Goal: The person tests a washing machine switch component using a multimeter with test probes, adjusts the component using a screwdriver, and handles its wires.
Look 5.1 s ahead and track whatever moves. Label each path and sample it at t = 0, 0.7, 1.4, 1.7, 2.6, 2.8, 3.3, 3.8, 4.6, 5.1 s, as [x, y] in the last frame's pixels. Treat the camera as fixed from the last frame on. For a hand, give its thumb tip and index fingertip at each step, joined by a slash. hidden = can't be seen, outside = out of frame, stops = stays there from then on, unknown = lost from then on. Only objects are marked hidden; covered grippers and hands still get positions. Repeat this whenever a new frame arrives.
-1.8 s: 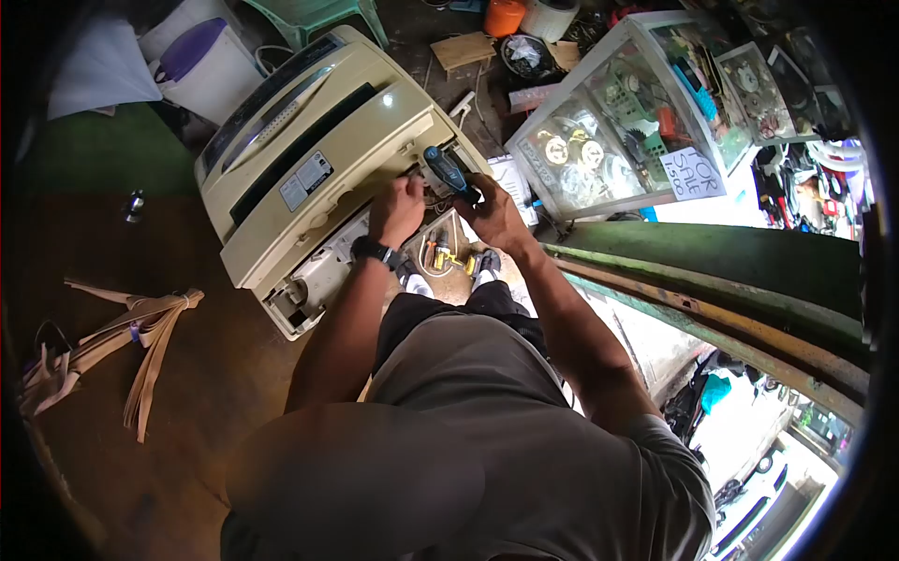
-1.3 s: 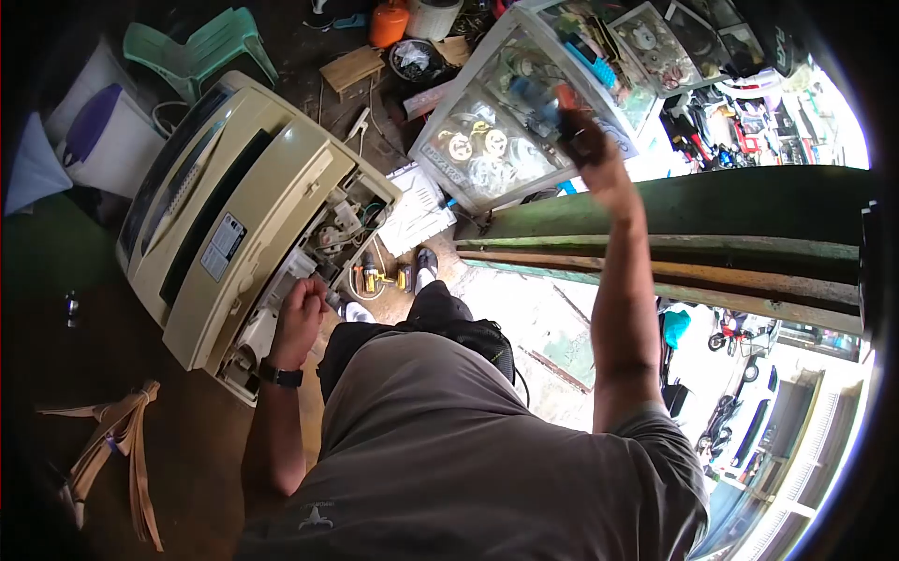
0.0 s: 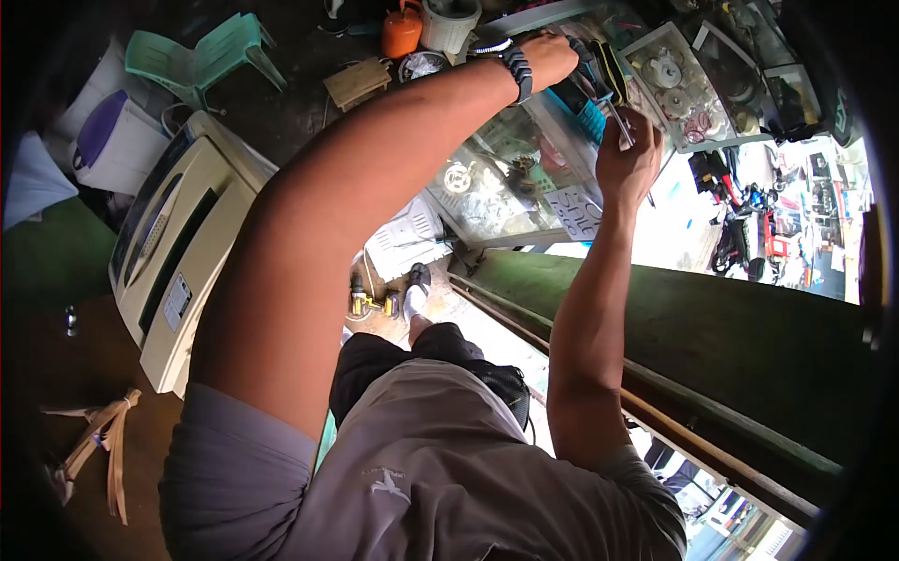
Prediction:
red analog multimeter: hidden hidden hidden hidden [359, 39] [297, 216] [247, 361] [241, 364] [231, 381] [205, 364]
left hand: [554, 65]/[553, 64] [494, 52]/[508, 49] [515, 71]/[524, 78] [520, 68]/[528, 76] [312, 51]/[323, 60] [252, 265]/[273, 255] [249, 404]/[243, 372] [255, 397]/[244, 375] [253, 408]/[238, 390] [222, 390]/[204, 369]
right hand: [611, 121]/[626, 110] [615, 128]/[626, 114] [615, 127]/[624, 108] [616, 128]/[623, 110] [610, 126]/[626, 112] [607, 122]/[626, 113] [492, 152]/[498, 129] [280, 417]/[272, 395] [287, 422]/[274, 401] [277, 413]/[254, 372]

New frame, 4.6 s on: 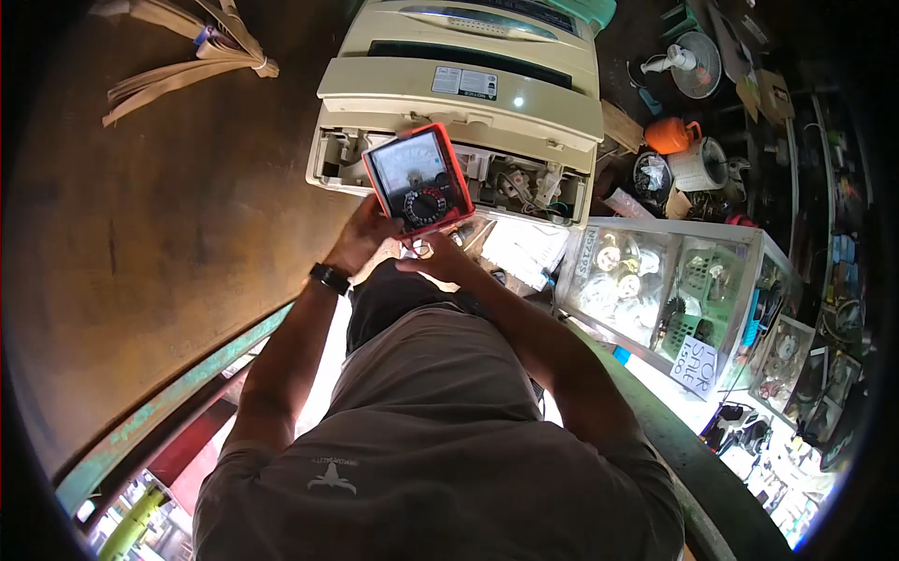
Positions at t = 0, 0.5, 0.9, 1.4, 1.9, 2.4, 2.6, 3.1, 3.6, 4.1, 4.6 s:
red analog multimeter: [417, 181] [417, 142] [419, 146] [407, 145] stops
red test probe: hidden hidden hidden hidden hidden hidden hidden [478, 343] [434, 258] stops
black test probe: hidden hidden hidden hidden hidden hidden hidden hidden [510, 276] [523, 285] [521, 295]
left hand: [398, 222]/[398, 193] [396, 175]/[397, 142] [394, 175]/[397, 150] [377, 162]/[374, 148] [380, 172]/[363, 143] [376, 180]/[344, 148] [406, 253]/[408, 237] [488, 328]/[503, 318] [428, 253]/[448, 247] [434, 262]/[437, 252] [420, 264]/[426, 254]
right hand: [400, 265]/[403, 237] [387, 247]/[406, 197] [382, 218]/[381, 217] [466, 252]/[435, 278] [505, 313]/[499, 301] [499, 320]/[500, 302] [493, 281]/[484, 292] [505, 227]/[464, 234] [502, 301]/[491, 284] [530, 302]/[516, 281] [532, 310]/[512, 289]

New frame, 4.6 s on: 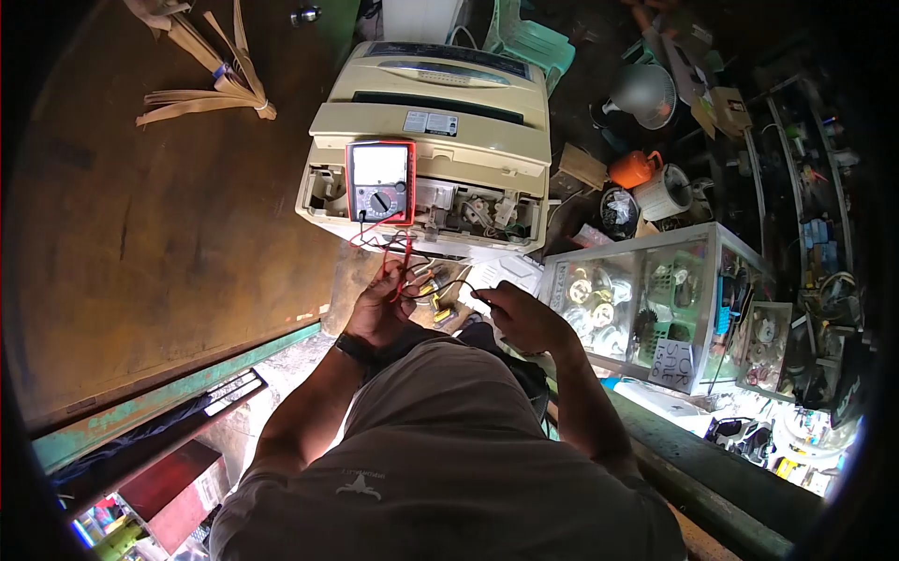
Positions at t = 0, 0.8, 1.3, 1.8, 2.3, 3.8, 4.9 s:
red test probe: [405, 266] [413, 252] [422, 260] [417, 268] [421, 277] [373, 247] [448, 291]
black test probe: [485, 299] [463, 298] [450, 297] [448, 282] [453, 285] [513, 302] [470, 296]
left hand: [393, 273]/[398, 264] [421, 270]/[425, 239] [410, 270]/[428, 250] [421, 272]/[432, 259] [429, 297]/[436, 272] [329, 248]/[359, 239] [464, 322]/[464, 293]
right hand: [495, 312]/[476, 294] [477, 335]/[466, 324] [454, 306]/[453, 296] [443, 288]/[452, 269] [444, 283]/[447, 276] [519, 304]/[512, 297] [469, 287]/[459, 289]

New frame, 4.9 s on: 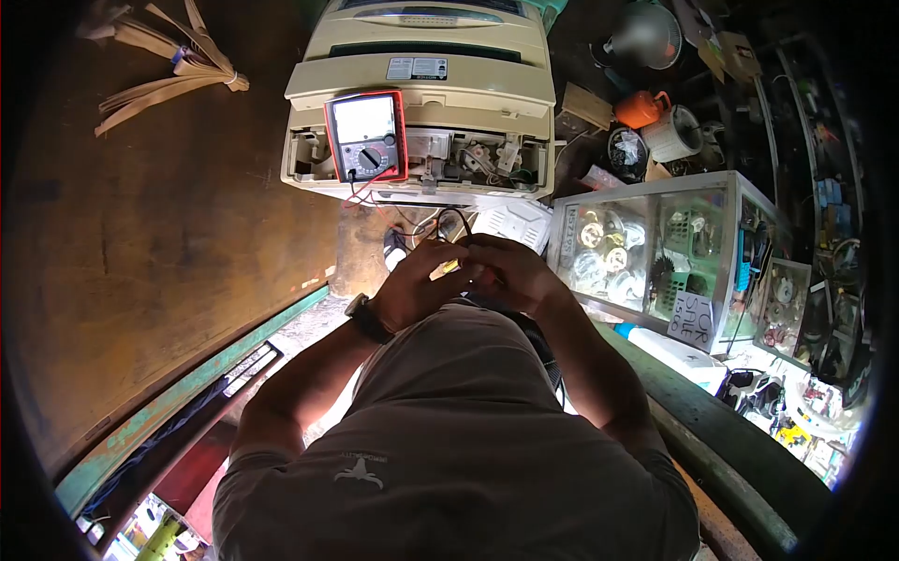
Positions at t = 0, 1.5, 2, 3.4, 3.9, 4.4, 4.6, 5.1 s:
red test probe: [449, 252] [456, 234] [461, 237] [456, 233] [454, 217] [453, 193] [466, 159] [503, 143]
black test probe: [475, 255] [505, 233] [518, 232] [504, 228] [511, 224] [518, 216] [529, 188] [520, 181]
white plastic switch component: [478, 158] [478, 158] [478, 158] [478, 158] [478, 158] [478, 158] [478, 158] [513, 158]
left hand: [469, 285]/[468, 253] [468, 247]/[484, 218] [475, 242]/[490, 213] [478, 256]/[482, 238] [477, 215]/[480, 211] [471, 191]/[479, 196] [478, 161]/[483, 161] [523, 157]/[494, 156]
right hand: [473, 245]/[462, 247] [497, 229]/[500, 215] [511, 237]/[507, 215] [496, 232]/[495, 221] [506, 231]/[506, 223] [518, 224]/[521, 212] [525, 193]/[528, 184] [508, 175]/[520, 167]

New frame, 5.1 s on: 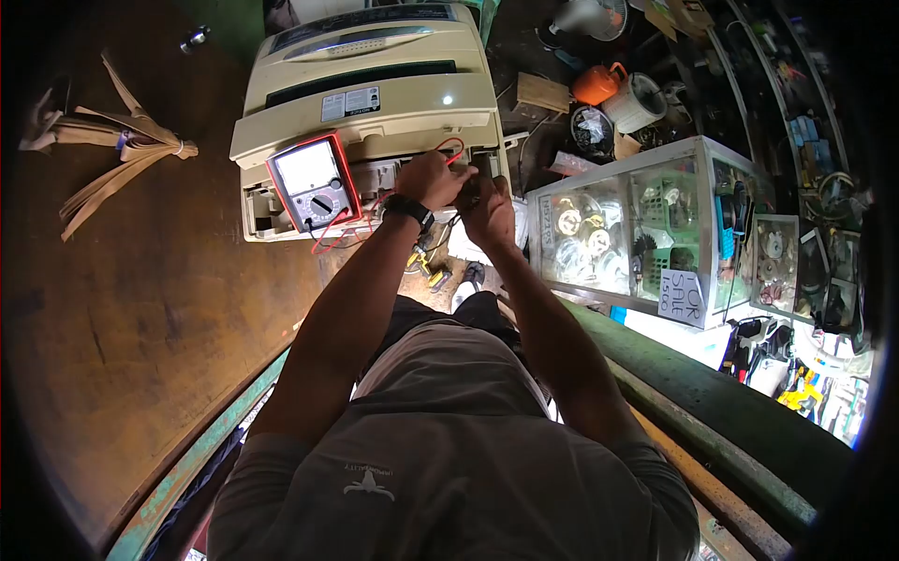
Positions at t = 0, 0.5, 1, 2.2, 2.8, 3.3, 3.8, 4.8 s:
red test probe: [449, 161] [443, 145] [439, 148] [443, 146] [439, 149] [434, 155] [461, 166] [381, 142]
black test probe: [475, 196] [459, 213] [480, 214] [462, 201] [472, 227] [513, 222] [526, 196] [451, 151]
white plastic switch component: [465, 173] [461, 166] [459, 168] [459, 168] [457, 174] [467, 176] [471, 173] [413, 130]
left hand: [472, 172]/[444, 176] [471, 153]/[454, 163] [461, 157]/[444, 173] [461, 159]/[446, 171] [455, 150]/[447, 159] [463, 157]/[437, 155] [466, 178]/[464, 159] [403, 139]/[391, 126]
right hand: [461, 193]/[472, 182] [451, 214]/[456, 211] [476, 222]/[478, 210] [458, 186]/[466, 187] [462, 214]/[466, 212] [535, 202]/[511, 193] [550, 205]/[516, 186] [437, 157]/[436, 135]

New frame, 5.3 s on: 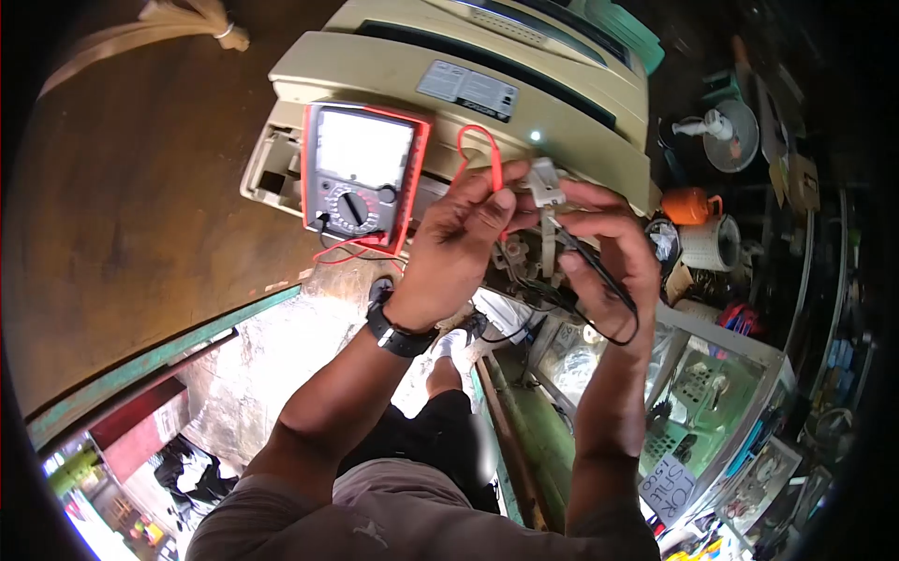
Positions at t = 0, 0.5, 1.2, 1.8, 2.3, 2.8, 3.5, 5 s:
red test probe: [497, 182] [466, 191] [425, 253] [421, 261] [431, 252] [430, 260] [444, 246] [462, 212]
black test probe: [590, 262] [570, 250] [519, 260] [533, 261] [541, 260] [540, 255] [559, 254] [567, 231]
white plastic switch component: [545, 184] [523, 181] [504, 175] [506, 179] [505, 177] [500, 178] [506, 180] [521, 183]
left hand: [508, 196]/[524, 167] [471, 201]/[495, 179] [436, 257]/[433, 239] [432, 267]/[432, 249] [438, 256]/[449, 232] [449, 260]/[448, 243] [454, 245]/[463, 223] [464, 214]/[473, 199]
right hand: [566, 256]/[575, 228] [546, 254]/[548, 220] [495, 266]/[495, 235] [496, 264]/[500, 231] [496, 262]/[502, 232] [498, 254]/[505, 228] [515, 255]/[523, 222] [535, 218]/[539, 194]

